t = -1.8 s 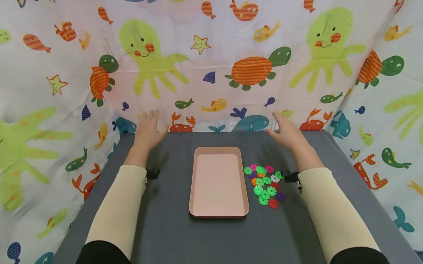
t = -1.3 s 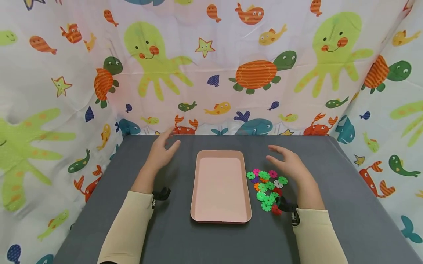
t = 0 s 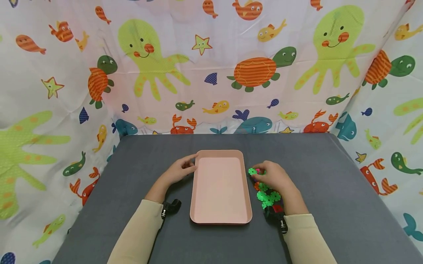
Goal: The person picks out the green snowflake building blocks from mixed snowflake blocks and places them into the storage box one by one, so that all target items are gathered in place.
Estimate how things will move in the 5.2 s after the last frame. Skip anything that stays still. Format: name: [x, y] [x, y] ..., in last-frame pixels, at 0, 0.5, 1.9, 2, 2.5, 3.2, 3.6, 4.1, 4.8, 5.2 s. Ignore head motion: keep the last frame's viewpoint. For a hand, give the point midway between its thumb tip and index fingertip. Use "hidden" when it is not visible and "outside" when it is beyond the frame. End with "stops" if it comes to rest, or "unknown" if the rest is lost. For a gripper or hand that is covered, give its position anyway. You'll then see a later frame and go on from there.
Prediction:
green snowflake block: [252, 172] [242, 166] [200, 215] stops
green snowflake block: [265, 175] [265, 175] [265, 175] [265, 175] [265, 175] [265, 175] [265, 175] [265, 175] [263, 166] [265, 165]
green snowflake block: [262, 173] [262, 173] [262, 173] [262, 173] [262, 173] [262, 173] [262, 173] [262, 173] [258, 165] [260, 165]
right hand: [252, 172] [242, 167] [203, 215] [203, 215] [213, 190] [248, 166] [262, 167] [265, 175] [264, 168] [265, 167]

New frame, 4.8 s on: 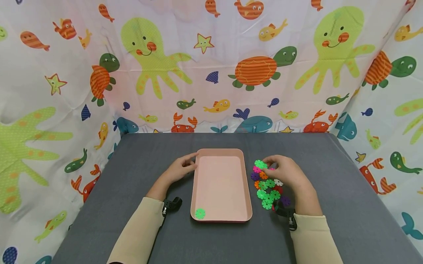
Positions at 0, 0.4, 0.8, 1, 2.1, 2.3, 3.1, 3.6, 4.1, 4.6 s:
green snowflake block: [263, 165] [265, 164] [259, 161] [246, 162] [201, 200] stops
green snowflake block: [258, 164] [260, 164] [250, 176] [250, 176] [250, 176] [250, 176] [250, 176] [250, 176] [251, 174] [249, 164]
right hand: [264, 166] [265, 165] [260, 163] [247, 164] [203, 199] [204, 199] [234, 164] [252, 171] [252, 174] [249, 165]

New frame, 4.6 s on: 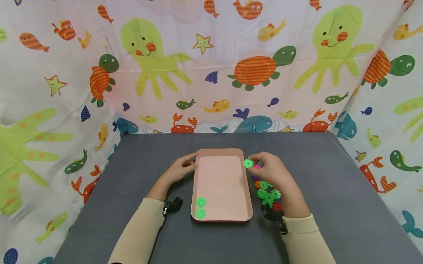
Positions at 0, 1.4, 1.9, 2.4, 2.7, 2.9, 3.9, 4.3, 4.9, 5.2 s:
green snowflake block: [249, 164] [201, 189] stops
green snowflake block: [284, 178] [284, 178] [284, 178] [284, 178] [284, 178] [284, 178] [281, 171] [262, 158] [225, 153] [210, 163]
right hand: [249, 164] [202, 188] [208, 178] [247, 160] [272, 163] [278, 169] [281, 173] [263, 159] [227, 153] [212, 162]

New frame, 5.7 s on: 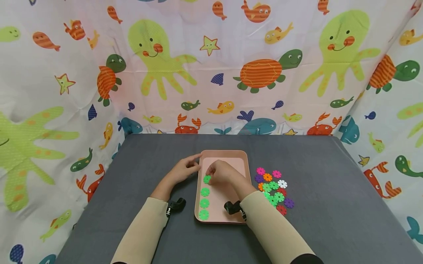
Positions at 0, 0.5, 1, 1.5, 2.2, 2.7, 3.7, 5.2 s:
green snowflake block: [274, 185] [274, 185] [274, 185] [274, 185] [272, 178] [255, 157] [210, 166] [206, 175]
right hand: [210, 179] [211, 175] [240, 165] [271, 174] [272, 180] [255, 157] [211, 165] [255, 172]

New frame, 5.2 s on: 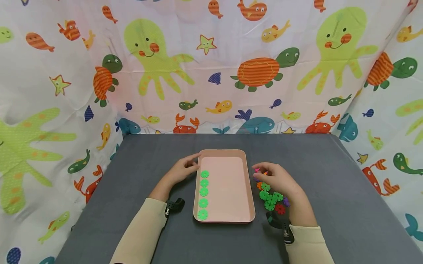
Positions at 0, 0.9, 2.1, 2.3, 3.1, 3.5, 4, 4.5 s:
green snowflake block: [266, 186] [266, 186] [217, 202] [216, 211] [215, 215] stops
green snowflake block: [278, 196] [278, 196] [278, 196] [278, 196] [278, 196] [278, 196] [276, 195] [273, 185]
right hand: [254, 171] [268, 187] [218, 202] [217, 212] [242, 185] [266, 182] [276, 192] [274, 183]

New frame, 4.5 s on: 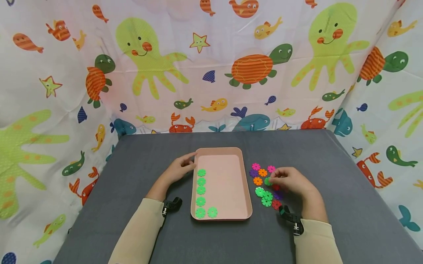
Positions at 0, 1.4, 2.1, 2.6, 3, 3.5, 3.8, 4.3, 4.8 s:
green snowflake block: [269, 181] [213, 197] stops
green snowflake block: [268, 196] [268, 196] [268, 196] [268, 196] [266, 194] [242, 176] [226, 175] [213, 179] [212, 188]
right hand: [270, 179] [213, 197] [237, 180] [265, 196] [267, 195] [242, 178] [227, 177] [213, 181] [211, 189]

